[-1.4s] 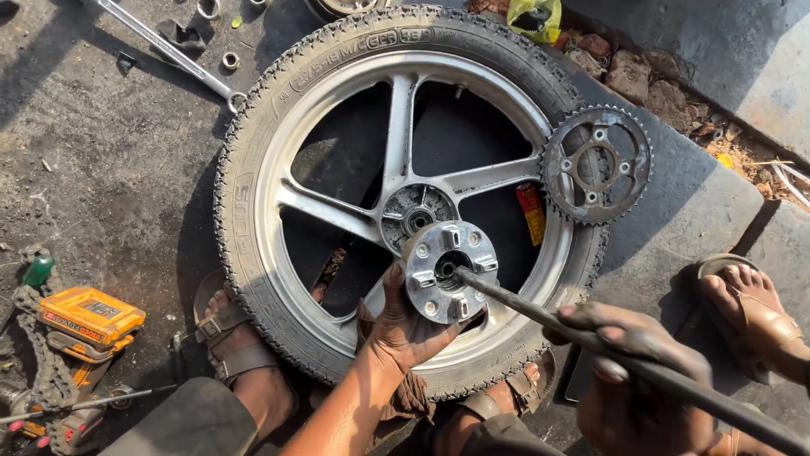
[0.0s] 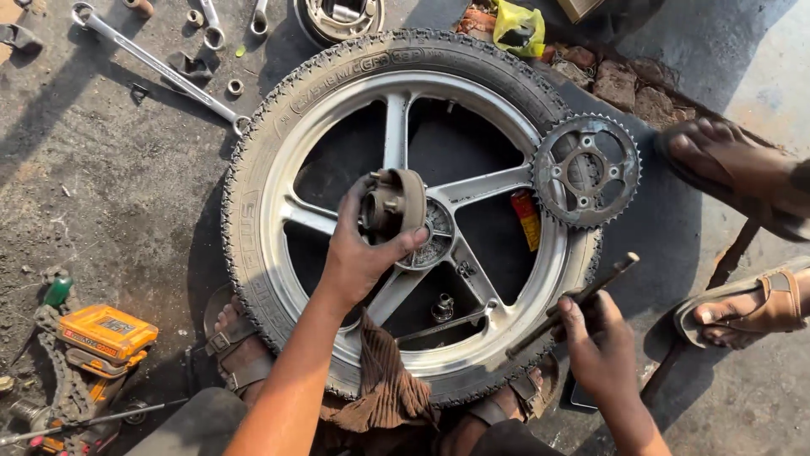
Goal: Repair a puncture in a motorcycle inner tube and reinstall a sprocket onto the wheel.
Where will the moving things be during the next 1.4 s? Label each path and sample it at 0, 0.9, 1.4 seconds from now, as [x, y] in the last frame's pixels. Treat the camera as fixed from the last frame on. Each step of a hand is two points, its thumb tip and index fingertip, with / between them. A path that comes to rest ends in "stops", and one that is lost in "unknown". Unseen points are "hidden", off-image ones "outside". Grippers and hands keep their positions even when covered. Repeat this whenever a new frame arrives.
round metal sprocket carrier hub: [394, 206] [332, 192] [344, 207]
long steel axle rod: [573, 305] [510, 319] [478, 296]
left hand: [417, 237]/[386, 183] [382, 214]/[311, 166] [385, 226]/[308, 179]
right hand: [565, 303]/[566, 300] [508, 300]/[527, 286] [410, 253]/[391, 234]

